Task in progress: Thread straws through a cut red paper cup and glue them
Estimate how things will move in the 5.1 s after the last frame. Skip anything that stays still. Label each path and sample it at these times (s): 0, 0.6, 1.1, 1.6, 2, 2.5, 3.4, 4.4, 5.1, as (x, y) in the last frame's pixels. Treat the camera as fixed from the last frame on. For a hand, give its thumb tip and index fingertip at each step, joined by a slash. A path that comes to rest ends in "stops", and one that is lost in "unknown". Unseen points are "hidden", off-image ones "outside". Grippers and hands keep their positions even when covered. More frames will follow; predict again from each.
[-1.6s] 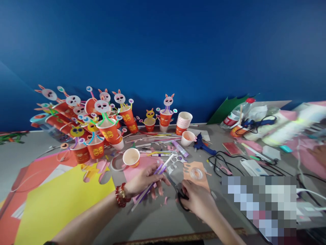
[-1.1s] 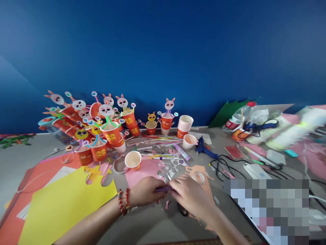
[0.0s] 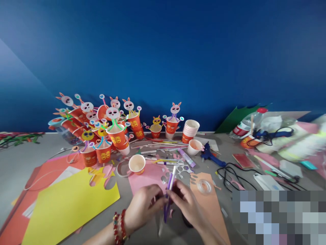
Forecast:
red paper cup: (137, 165) (136, 166) (143, 175) (149, 186) (138, 181) (140, 176) (145, 205) outside outside
black-handled scissors: (186, 219) (186, 219) (186, 219) (186, 219) (186, 219) (183, 219) (169, 229) outside outside
bunch of purple straws: (169, 194) (157, 173) (137, 173) stops
left hand: (163, 196)/(161, 198) (138, 172)/(132, 157) (135, 174)/(139, 161) (141, 187)/(150, 177) (134, 175)/(143, 172) (139, 174)/(142, 175) (140, 216)/(157, 196) outside/(193, 231) outside/(198, 230)
right hand: (168, 189)/(169, 192) (157, 166)/(159, 165) (150, 190)/(151, 167) (160, 194)/(156, 189) (183, 192)/(182, 195) (189, 205)/(190, 204) (182, 207)/(175, 198) (196, 236)/(179, 197) (189, 206)/(179, 193)

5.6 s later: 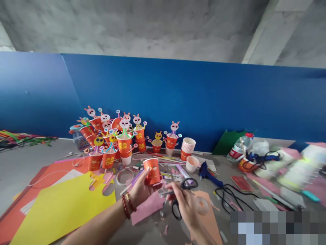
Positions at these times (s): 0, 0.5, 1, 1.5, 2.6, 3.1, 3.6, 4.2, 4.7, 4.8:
red paper cup: (152, 171) (152, 172) (153, 175) (153, 175) (151, 176) (151, 176) (154, 179) (155, 178) stops
black-handled scissors: (178, 193) (168, 204) (167, 206) (167, 204) (165, 203) (165, 203) (164, 201) (166, 199) (169, 195) (169, 194)
left hand: (152, 168)/(158, 171) (151, 169)/(158, 170) (151, 171)/(160, 175) (153, 171)/(160, 178) (153, 173)/(161, 178) (153, 173)/(161, 180) (157, 177)/(159, 182) (156, 176)/(161, 181) (158, 179)/(161, 179) (158, 178)/(161, 179)
right hand: (174, 184)/(167, 188) (162, 194)/(158, 204) (160, 196)/(160, 207) (160, 194)/(158, 205) (160, 191)/(156, 204) (159, 190)/(156, 203) (157, 190)/(157, 202) (159, 193)/(161, 203) (163, 188)/(167, 203) (163, 187)/(165, 201)

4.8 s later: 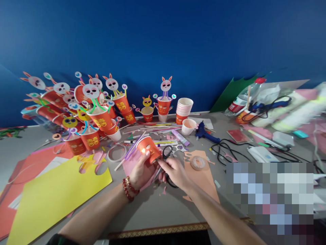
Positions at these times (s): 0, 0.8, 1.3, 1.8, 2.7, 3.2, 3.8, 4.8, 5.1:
right hand: (158, 159)/(161, 170) (161, 156)/(159, 167) (160, 161)/(164, 174) (160, 159)/(160, 170) (160, 160)/(167, 174) (161, 157)/(159, 168) (160, 158)/(164, 171) (162, 160)/(168, 174) (160, 159)/(160, 169)

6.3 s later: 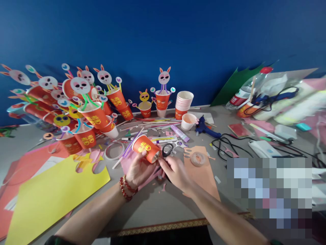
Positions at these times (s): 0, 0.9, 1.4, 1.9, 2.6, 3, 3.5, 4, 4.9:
red paper cup: (146, 148) (146, 148) (146, 147) (147, 148) (146, 147) (146, 147) (147, 148) (141, 144) (151, 151)
black-handled scissors: (165, 156) (164, 161) (166, 161) (164, 156) (163, 155) (165, 163) (165, 169) (167, 157) (170, 159)
left hand: (149, 151)/(153, 145) (149, 151)/(153, 146) (150, 151)/(153, 147) (151, 151)/(154, 146) (148, 148)/(151, 147) (148, 149)/(153, 146) (148, 149)/(155, 143) (137, 142)/(145, 140) (152, 152)/(158, 151)
right hand: (158, 158)/(163, 171) (158, 158)/(160, 168) (158, 157)/(159, 166) (159, 161)/(163, 171) (161, 160)/(167, 171) (157, 160)/(160, 169) (159, 160)/(157, 172) (158, 162)/(163, 170) (163, 162)/(163, 162)

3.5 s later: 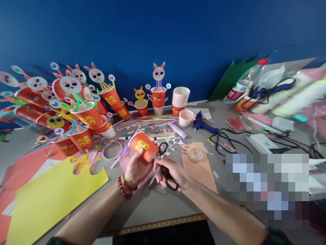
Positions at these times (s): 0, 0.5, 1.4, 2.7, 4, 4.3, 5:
black-handled scissors: (162, 167) (164, 155) (168, 157) (169, 160) (175, 160) (174, 156) (171, 157)
left hand: (145, 148)/(152, 142) (134, 141)/(141, 139) (148, 150)/(155, 149) (138, 144)/(148, 143) (136, 143)/(149, 141) (134, 142)/(149, 145) (132, 144)/(146, 147)
right hand: (155, 158)/(154, 170) (156, 160)/(161, 168) (160, 160)/(161, 160) (158, 168)/(164, 168) (171, 150)/(163, 156) (163, 152)/(163, 152) (161, 156)/(161, 154)

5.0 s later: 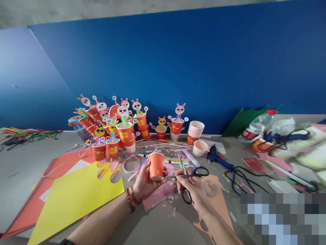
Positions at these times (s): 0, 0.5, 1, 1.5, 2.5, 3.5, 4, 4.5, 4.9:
red paper cup: (157, 167) (156, 169) (161, 172) (161, 176) (163, 174) (168, 176) (168, 178) (168, 176) (164, 175)
black-handled scissors: (186, 179) (190, 177) (192, 190) (191, 196) (190, 192) (196, 195) (196, 194) (196, 193) (193, 192)
left hand: (153, 160)/(163, 165) (155, 169)/(160, 164) (161, 178)/(160, 161) (161, 182)/(160, 163) (163, 175)/(159, 178) (166, 177)/(171, 174) (167, 178)/(172, 176) (167, 178)/(171, 176) (166, 176)/(170, 179)
right hand: (178, 175)/(177, 175) (180, 173)/(180, 176) (176, 184)/(176, 185) (175, 188)/(174, 188) (175, 182)/(172, 181) (179, 183)/(175, 182) (179, 183)/(175, 184) (179, 182)/(175, 181) (178, 183)/(174, 186)

